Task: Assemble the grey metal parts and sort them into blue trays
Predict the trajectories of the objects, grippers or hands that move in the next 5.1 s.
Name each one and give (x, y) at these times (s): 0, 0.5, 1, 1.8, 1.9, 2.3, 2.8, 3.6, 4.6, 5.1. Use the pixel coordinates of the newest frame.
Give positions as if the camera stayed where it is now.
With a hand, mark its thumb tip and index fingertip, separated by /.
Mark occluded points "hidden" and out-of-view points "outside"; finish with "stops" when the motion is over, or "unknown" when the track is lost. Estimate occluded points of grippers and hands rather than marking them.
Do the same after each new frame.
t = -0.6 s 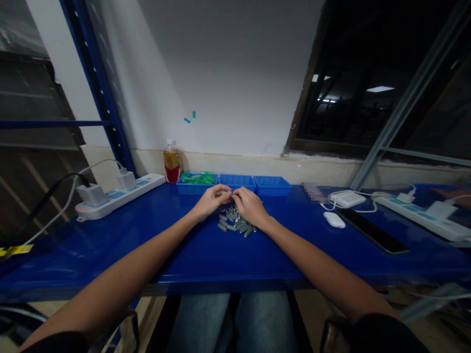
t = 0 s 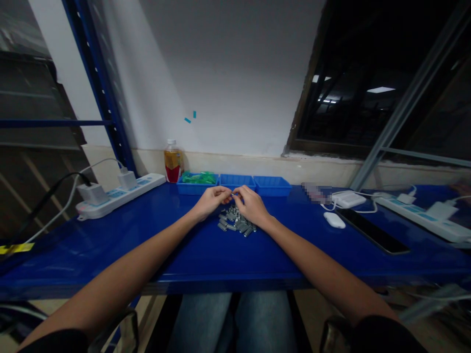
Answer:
small grey metal part: (233, 193) (233, 193) (235, 194) (231, 194) (232, 194) (254, 184) (269, 184) hidden hidden hidden
left hand: (232, 193)/(232, 195) (234, 196)/(232, 194) (233, 195)/(236, 194) (232, 193)/(228, 203) (233, 194)/(229, 204) (225, 213)/(226, 212) (223, 215)/(226, 214) (218, 209)/(226, 211) (223, 211)/(224, 210) (235, 193)/(236, 194)
right hand: (235, 197)/(233, 196) (235, 195)/(234, 197) (237, 195)/(237, 200) (233, 200)/(232, 195) (233, 201)/(233, 196) (255, 185)/(254, 189) (271, 184)/(270, 184) (245, 192)/(245, 194) (233, 202)/(233, 204) (234, 198)/(234, 195)

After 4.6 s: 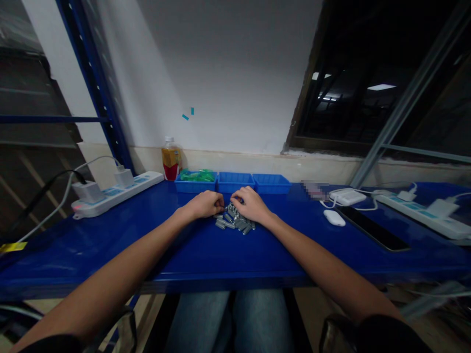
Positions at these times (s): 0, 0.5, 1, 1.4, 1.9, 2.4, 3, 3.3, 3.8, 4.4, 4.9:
small grey metal part: hidden (232, 191) (233, 191) (232, 191) (233, 190) (236, 189) (266, 181) hidden hidden hidden hidden
left hand: (222, 209)/(223, 208) (234, 191)/(235, 192) (236, 191)/(234, 193) (233, 188)/(232, 197) (233, 193)/(234, 193) (232, 196)/(231, 202) (225, 209)/(223, 209) (222, 207)/(221, 207) (225, 201)/(227, 193) (232, 200)/(232, 196) (231, 194)/(230, 201)
right hand: (231, 200)/(232, 202) (233, 196)/(233, 193) (236, 194)/(236, 195) (234, 193)/(233, 194) (235, 191)/(234, 196) (238, 189)/(236, 190) (267, 181)/(269, 184) (249, 185)/(250, 188) (233, 201)/(232, 196) (234, 196)/(233, 198) (234, 197)/(231, 194)

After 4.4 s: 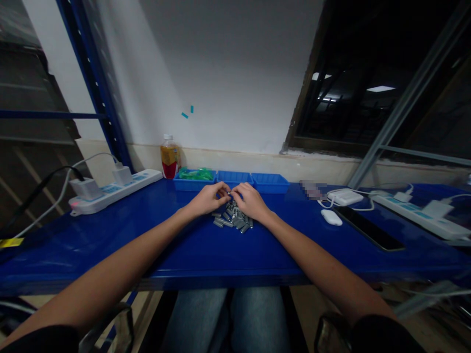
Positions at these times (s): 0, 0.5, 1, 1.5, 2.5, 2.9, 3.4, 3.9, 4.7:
small grey metal part: (230, 194) (230, 191) (251, 178) (266, 181) hidden hidden hidden hidden hidden
small grey metal part: hidden hidden hidden hidden (231, 190) (230, 187) (232, 189) (229, 189) (264, 181)
left hand: (230, 199)/(230, 195) (230, 193)/(229, 199) (224, 205)/(226, 207) (222, 208)/(225, 207) (230, 196)/(233, 190) (228, 189)/(228, 194) (231, 194)/(234, 187) (229, 190)/(227, 198) (218, 205)/(221, 204)
right hand: (232, 194)/(231, 196) (232, 196)/(229, 193) (252, 181)/(252, 185) (266, 180)/(268, 183) (233, 191)/(234, 196) (233, 192)/(231, 187) (235, 190)/(234, 194) (232, 194)/(229, 193) (263, 181)/(265, 183)

